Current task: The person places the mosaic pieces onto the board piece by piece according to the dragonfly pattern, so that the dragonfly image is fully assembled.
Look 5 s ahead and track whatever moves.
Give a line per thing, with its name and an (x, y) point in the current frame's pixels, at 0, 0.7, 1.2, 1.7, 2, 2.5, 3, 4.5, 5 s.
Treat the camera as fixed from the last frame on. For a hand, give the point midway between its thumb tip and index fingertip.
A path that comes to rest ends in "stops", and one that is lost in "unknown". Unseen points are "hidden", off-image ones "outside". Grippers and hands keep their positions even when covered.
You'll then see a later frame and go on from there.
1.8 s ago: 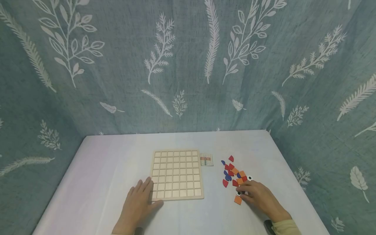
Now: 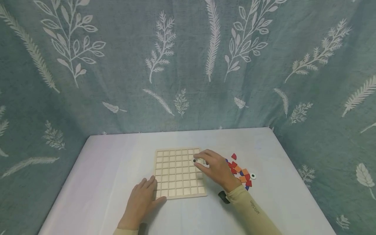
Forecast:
white round eye piece: (194, 161) (175, 158) stops
right hand: (190, 160) (170, 156) (167, 156) (167, 158) (167, 157) (170, 156) (183, 161) (251, 171) (248, 177)

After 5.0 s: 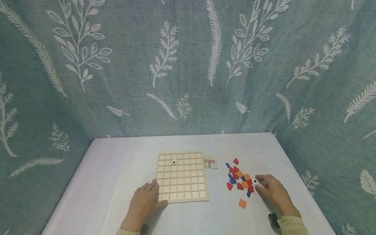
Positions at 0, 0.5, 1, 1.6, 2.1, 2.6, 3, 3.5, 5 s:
white round eye piece: (255, 181) (255, 181) (255, 181) (255, 181) (254, 175) (242, 166) (227, 164) (207, 162) (180, 154)
right hand: (250, 182) (249, 182) (249, 182) (249, 182) (247, 177) (236, 168) (222, 166) (202, 164) (175, 155)

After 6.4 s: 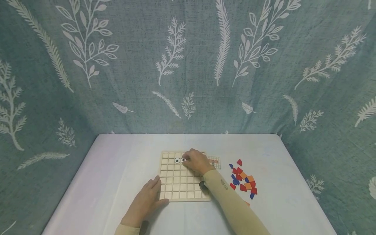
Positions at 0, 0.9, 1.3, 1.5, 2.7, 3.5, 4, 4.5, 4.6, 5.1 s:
red quarter-circle piece: (240, 170) (240, 170) (240, 170) (240, 170) (240, 170) (238, 169) (236, 167) (220, 163) (216, 162) (197, 161)
right hand: (178, 160) (179, 159) (188, 157) (196, 157) (233, 170) (232, 170) (231, 167) (215, 163) (211, 162) (192, 162)

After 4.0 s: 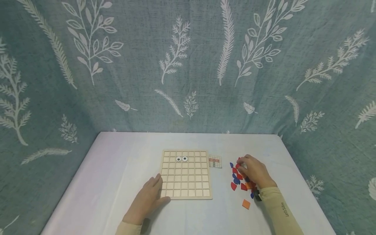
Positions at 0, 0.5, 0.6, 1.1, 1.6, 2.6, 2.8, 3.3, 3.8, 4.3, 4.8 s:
red quarter-circle piece: (237, 166) (222, 161) (217, 161) (198, 160) (185, 164) (178, 166) stops
right hand: (232, 166) (217, 162) (213, 161) (194, 160) (180, 164) (172, 165) (172, 165) (172, 165) (173, 165) (175, 164) (192, 164)

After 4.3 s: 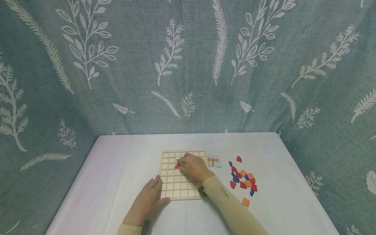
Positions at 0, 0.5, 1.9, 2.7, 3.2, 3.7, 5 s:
red quarter-circle piece: (243, 185) (243, 185) (242, 184) (235, 180) (225, 175) (208, 166) (187, 163)
right hand: (174, 165) (191, 164) (235, 185) (228, 180) (218, 175) (202, 166) (181, 163)

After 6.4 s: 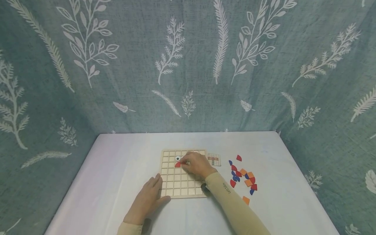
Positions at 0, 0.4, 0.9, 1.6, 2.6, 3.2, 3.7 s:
right hand: (176, 163) (177, 164) (187, 165) (216, 169) (227, 183) (224, 185) (221, 183)

